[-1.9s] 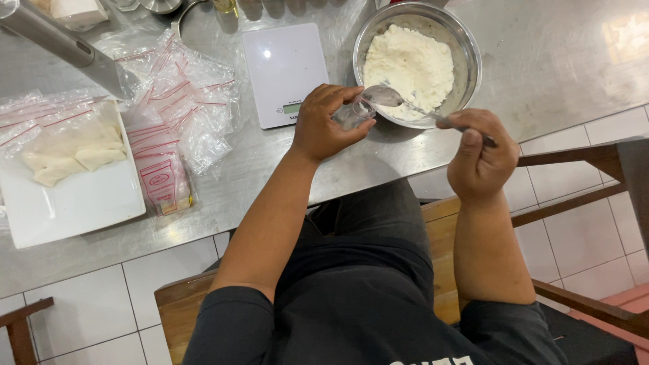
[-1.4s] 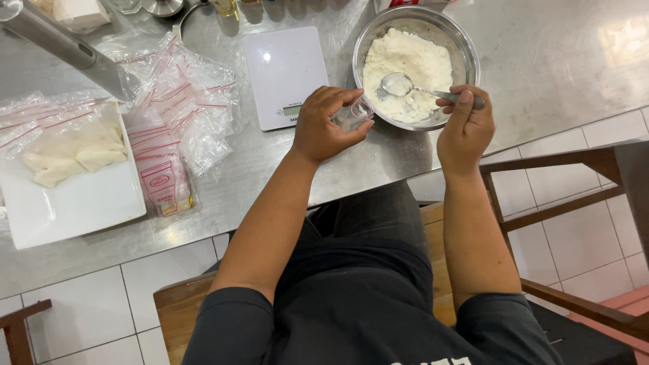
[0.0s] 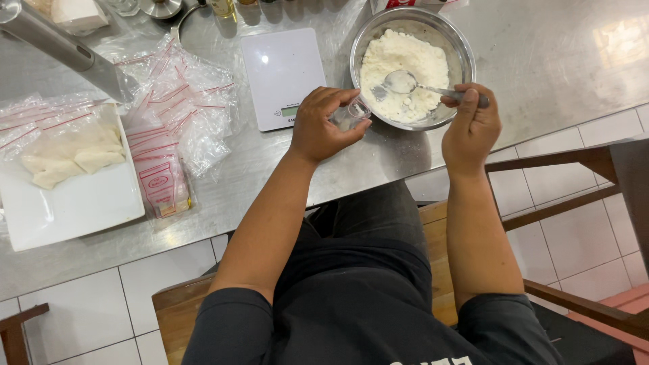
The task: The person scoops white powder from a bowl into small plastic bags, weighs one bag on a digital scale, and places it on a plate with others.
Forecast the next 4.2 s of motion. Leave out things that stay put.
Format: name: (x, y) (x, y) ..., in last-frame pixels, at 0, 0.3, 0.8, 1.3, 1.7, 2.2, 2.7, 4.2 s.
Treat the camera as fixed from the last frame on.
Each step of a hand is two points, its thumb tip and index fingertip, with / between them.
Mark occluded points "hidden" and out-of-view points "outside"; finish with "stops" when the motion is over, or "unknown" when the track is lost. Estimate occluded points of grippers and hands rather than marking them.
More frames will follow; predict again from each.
metal spoon: (434, 90) (422, 94) (445, 99) (440, 104) (422, 102) (445, 100) (432, 111) (415, 120)
right hand: (475, 91)/(455, 91) (466, 93)/(444, 94) (513, 98)/(483, 97) (493, 118)/(465, 112) (465, 99)/(443, 101) (515, 100)/(486, 100) (479, 128)/(456, 118) (452, 135)/(434, 127)

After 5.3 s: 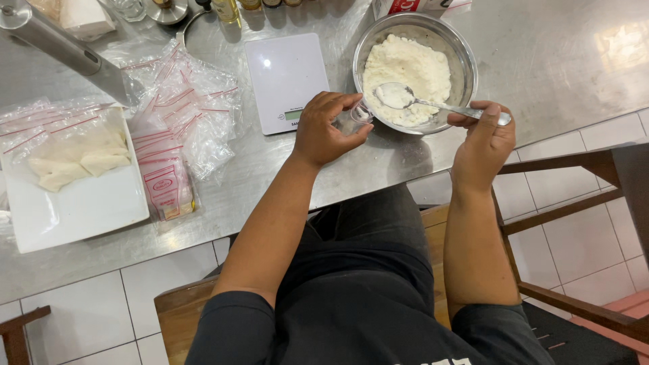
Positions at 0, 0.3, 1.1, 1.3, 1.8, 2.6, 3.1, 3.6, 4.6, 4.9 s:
metal spoon: (440, 105) (442, 111) (424, 106) (431, 106) (446, 110) (433, 114) (434, 123) (431, 123) (457, 94) (446, 89)
small clear plastic bag: (352, 119) (352, 119) (352, 119) (352, 119) (353, 120) (352, 122) (357, 121) (366, 132) (364, 119) (360, 119)
left hand: (371, 127)/(362, 96) (372, 128)/(362, 95) (370, 127)/(363, 96) (370, 128)/(364, 98) (372, 129)/(363, 99) (370, 129)/(363, 99) (372, 128)/(367, 98) (380, 137)/(377, 114) (380, 125)/(371, 98) (379, 122)/(367, 96)
right hand: (498, 111)/(475, 107) (505, 115)/(480, 112) (468, 104)/(447, 106) (482, 102)/(458, 105) (511, 111)/(486, 109) (493, 134)/(475, 124) (488, 144)/(468, 133) (482, 143)/(464, 131) (487, 101)/(465, 99) (472, 93)/(454, 92)

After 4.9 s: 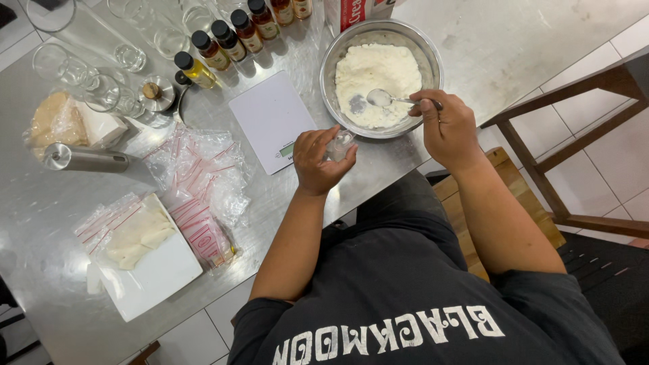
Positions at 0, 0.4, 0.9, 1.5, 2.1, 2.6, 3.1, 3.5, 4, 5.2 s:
metal spoon: (404, 100) (399, 105) (416, 113) (404, 124) (397, 109) (417, 110) (399, 134) (401, 108) (411, 109) (412, 105)
right hand: (426, 99)/(413, 99) (436, 95)/(413, 101) (471, 99)/(442, 104) (443, 132)/(419, 128) (432, 103)/(413, 105) (473, 98)/(444, 103) (435, 140)/(412, 137) (433, 105)/(414, 108) (460, 99)/(433, 103) (450, 101)/(429, 103)

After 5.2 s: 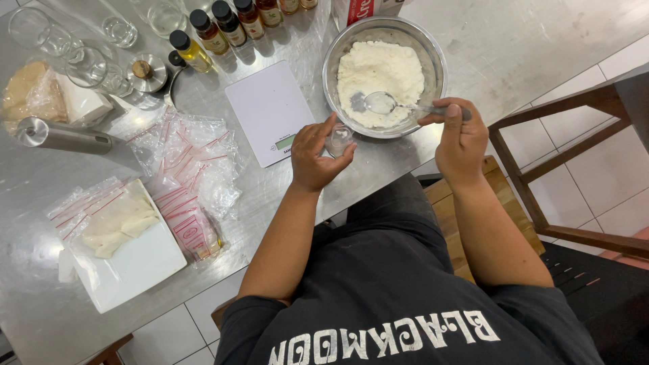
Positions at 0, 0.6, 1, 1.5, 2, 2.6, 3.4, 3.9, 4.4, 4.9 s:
metal spoon: (417, 107) (413, 111) (415, 121) (413, 122) (405, 117) (418, 121) (406, 110) (413, 113) (402, 132) (413, 111)
right hand: (457, 107)/(434, 107) (463, 104)/(436, 106) (474, 114)/(443, 114) (459, 132)/(431, 126) (442, 114)/(420, 116) (475, 115)/(446, 115) (440, 112)/(421, 110) (462, 108)/(437, 109) (446, 135)/(421, 133) (454, 117)/(431, 113)

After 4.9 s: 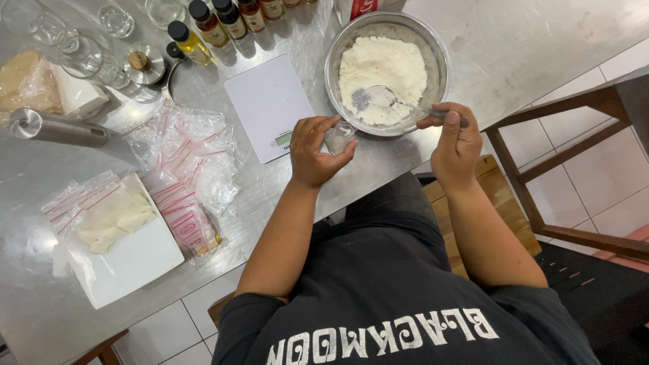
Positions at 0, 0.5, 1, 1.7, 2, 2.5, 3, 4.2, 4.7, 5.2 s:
metal spoon: (416, 108) (404, 115) (421, 115) (419, 117) (412, 110) (407, 113) (421, 111) (423, 107) (408, 114) (426, 110)
right hand: (457, 116)/(434, 111) (444, 113)/(421, 114) (478, 108)/(452, 109) (466, 128)/(438, 122) (446, 118)/(428, 114) (440, 119)/(421, 117) (469, 107)/(444, 107) (471, 113)/(445, 110) (449, 109)/(426, 112) (485, 106)/(458, 105)

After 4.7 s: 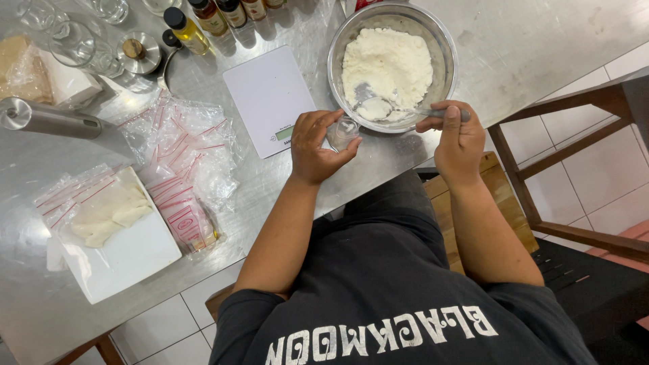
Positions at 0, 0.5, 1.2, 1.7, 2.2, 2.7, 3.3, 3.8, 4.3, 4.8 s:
metal spoon: (414, 112) (433, 108) (402, 136) (420, 106) (422, 108) (425, 118) (419, 110) (423, 109) (419, 124) (424, 109)
right hand: (457, 107)/(433, 109) (494, 105)/(465, 103) (441, 165)/(415, 151) (456, 112)/(435, 108) (470, 103)/(445, 104) (491, 118)/(459, 114) (458, 116)/(436, 112) (472, 106)/(447, 105) (481, 126)/(448, 123) (465, 114)/(442, 111)

